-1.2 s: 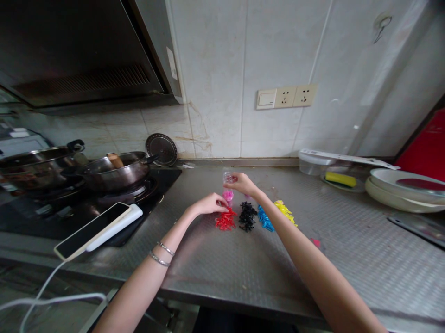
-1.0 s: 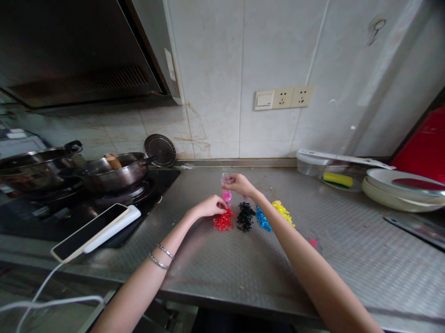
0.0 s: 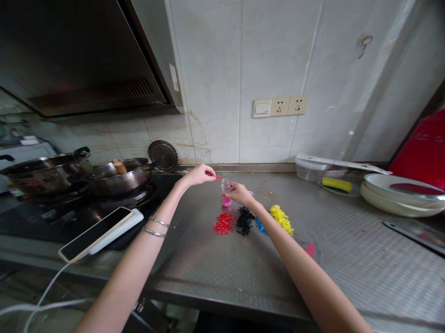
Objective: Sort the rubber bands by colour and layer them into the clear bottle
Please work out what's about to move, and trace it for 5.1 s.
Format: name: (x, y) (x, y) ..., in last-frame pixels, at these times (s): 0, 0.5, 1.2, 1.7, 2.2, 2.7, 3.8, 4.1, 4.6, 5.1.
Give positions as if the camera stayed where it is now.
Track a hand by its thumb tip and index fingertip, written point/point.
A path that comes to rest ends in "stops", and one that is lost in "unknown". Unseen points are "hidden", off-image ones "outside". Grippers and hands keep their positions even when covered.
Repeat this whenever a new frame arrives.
bunch of red rubber bands: (218, 178) (226, 179) (227, 183) hidden hidden hidden hidden hidden hidden hidden
bunch of red rubber bands: hidden hidden hidden hidden hidden hidden (228, 215) (226, 209) (226, 176) (225, 177)
left hand: (216, 180)/(217, 180) (222, 180)/(224, 181) (226, 181)/(226, 182) (228, 182)/(227, 174) (229, 191)/(228, 185) stops
right hand: (224, 195)/(227, 191) (223, 194)/(227, 192) (224, 194)/(226, 191) (225, 195)/(226, 191) (232, 199)/(228, 191) (237, 212)/(233, 211) (233, 214)/(229, 216) (233, 209)/(230, 211) (234, 179)/(230, 180) (228, 182)/(227, 180)

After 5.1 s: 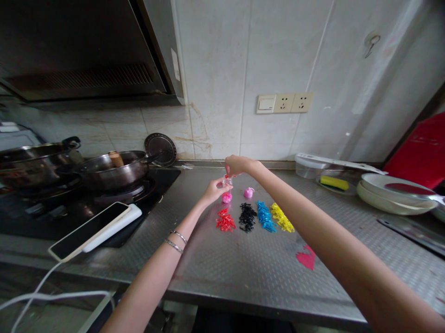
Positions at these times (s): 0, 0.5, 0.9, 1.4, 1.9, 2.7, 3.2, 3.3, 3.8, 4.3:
right hand: (232, 178)/(230, 176) (231, 178)/(227, 177) (229, 177)/(225, 176) (231, 178)/(227, 176) (225, 174)/(229, 177) (235, 197)/(232, 197) (233, 222)/(233, 222) (232, 219)/(232, 221) (233, 217)/(230, 219) (234, 214)/(227, 216)

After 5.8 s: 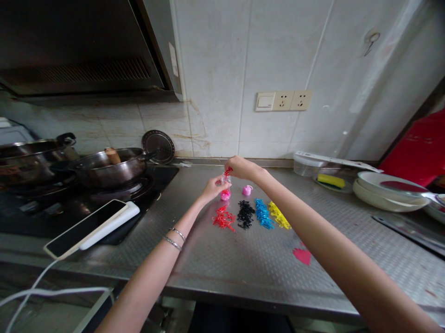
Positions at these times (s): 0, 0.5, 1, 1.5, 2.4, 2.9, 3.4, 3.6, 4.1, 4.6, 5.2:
bunch of red rubber bands: (227, 172) (226, 190) hidden hidden hidden hidden hidden hidden hidden hidden hidden
bunch of red rubber bands: hidden hidden hidden hidden (223, 213) (218, 201) (222, 171) (226, 173) (227, 174) (226, 188) hidden
left hand: (229, 185)/(230, 182) (230, 185)/(230, 180) (229, 186)/(229, 179) (226, 197)/(228, 192) (222, 213)/(224, 213) (214, 202)/(217, 203) (218, 173)/(219, 174) (222, 174)/(223, 175) (223, 176)/(226, 177) (227, 172)/(229, 174) (225, 192)/(228, 181)
right hand: (233, 171)/(230, 175) (231, 172)/(225, 172) (226, 178)/(225, 173) (224, 187)/(226, 182) stops

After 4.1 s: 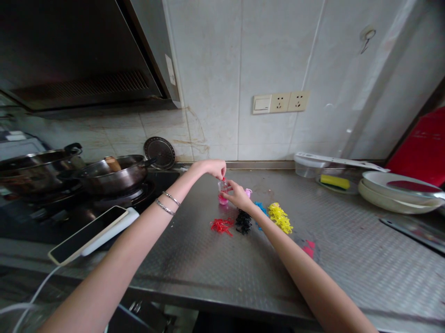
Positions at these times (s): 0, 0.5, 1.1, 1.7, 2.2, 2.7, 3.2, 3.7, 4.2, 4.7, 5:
bunch of red rubber bands: (225, 179) (224, 193) hidden hidden hidden hidden hidden hidden hidden hidden hidden
bunch of red rubber bands: hidden hidden hidden hidden hidden (222, 221) (222, 197) (223, 174) (222, 177) (223, 181) (223, 192)
left hand: (220, 180)/(223, 181) (224, 177)/(226, 178) (222, 196)/(226, 185) (225, 201)/(226, 196) stops
right hand: (222, 194)/(223, 184) (222, 193)/(223, 185) (222, 194)/(223, 185) (224, 195)/(224, 183) (225, 229)/(224, 226) (223, 223)/(222, 225) unknown

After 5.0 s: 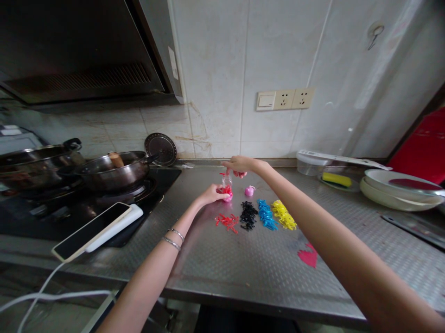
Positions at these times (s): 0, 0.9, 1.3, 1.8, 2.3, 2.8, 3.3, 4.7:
red rubber band: hidden hidden hidden (213, 200) (217, 201) (218, 201) (217, 175) hidden
left hand: (229, 196)/(230, 194) (229, 197)/(230, 194) (225, 200)/(226, 195) (213, 201)/(213, 202) (219, 202)/(222, 201) (220, 202)/(221, 204) (214, 177)/(215, 178) (231, 183)/(230, 175)
right hand: (219, 165)/(228, 176) (229, 193)/(234, 193) (224, 191)/(227, 188) (225, 192)/(228, 189) stops

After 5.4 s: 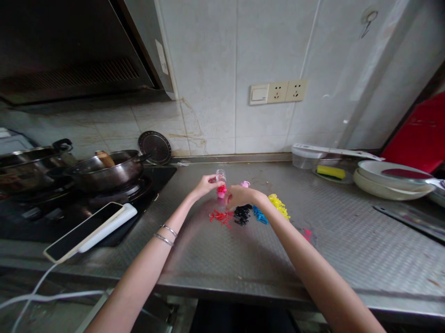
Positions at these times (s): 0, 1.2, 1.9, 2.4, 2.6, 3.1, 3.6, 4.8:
bunch of red rubber bands: hidden (219, 185) (219, 170) (221, 176) (221, 188) hidden hidden hidden
right hand: (229, 210)/(227, 207) (221, 187)/(217, 186) (220, 170)/(217, 168) (221, 170)/(220, 170) (224, 168)/(222, 170) (235, 210)/(228, 211) (234, 214)/(226, 217) (230, 226)/(222, 226)

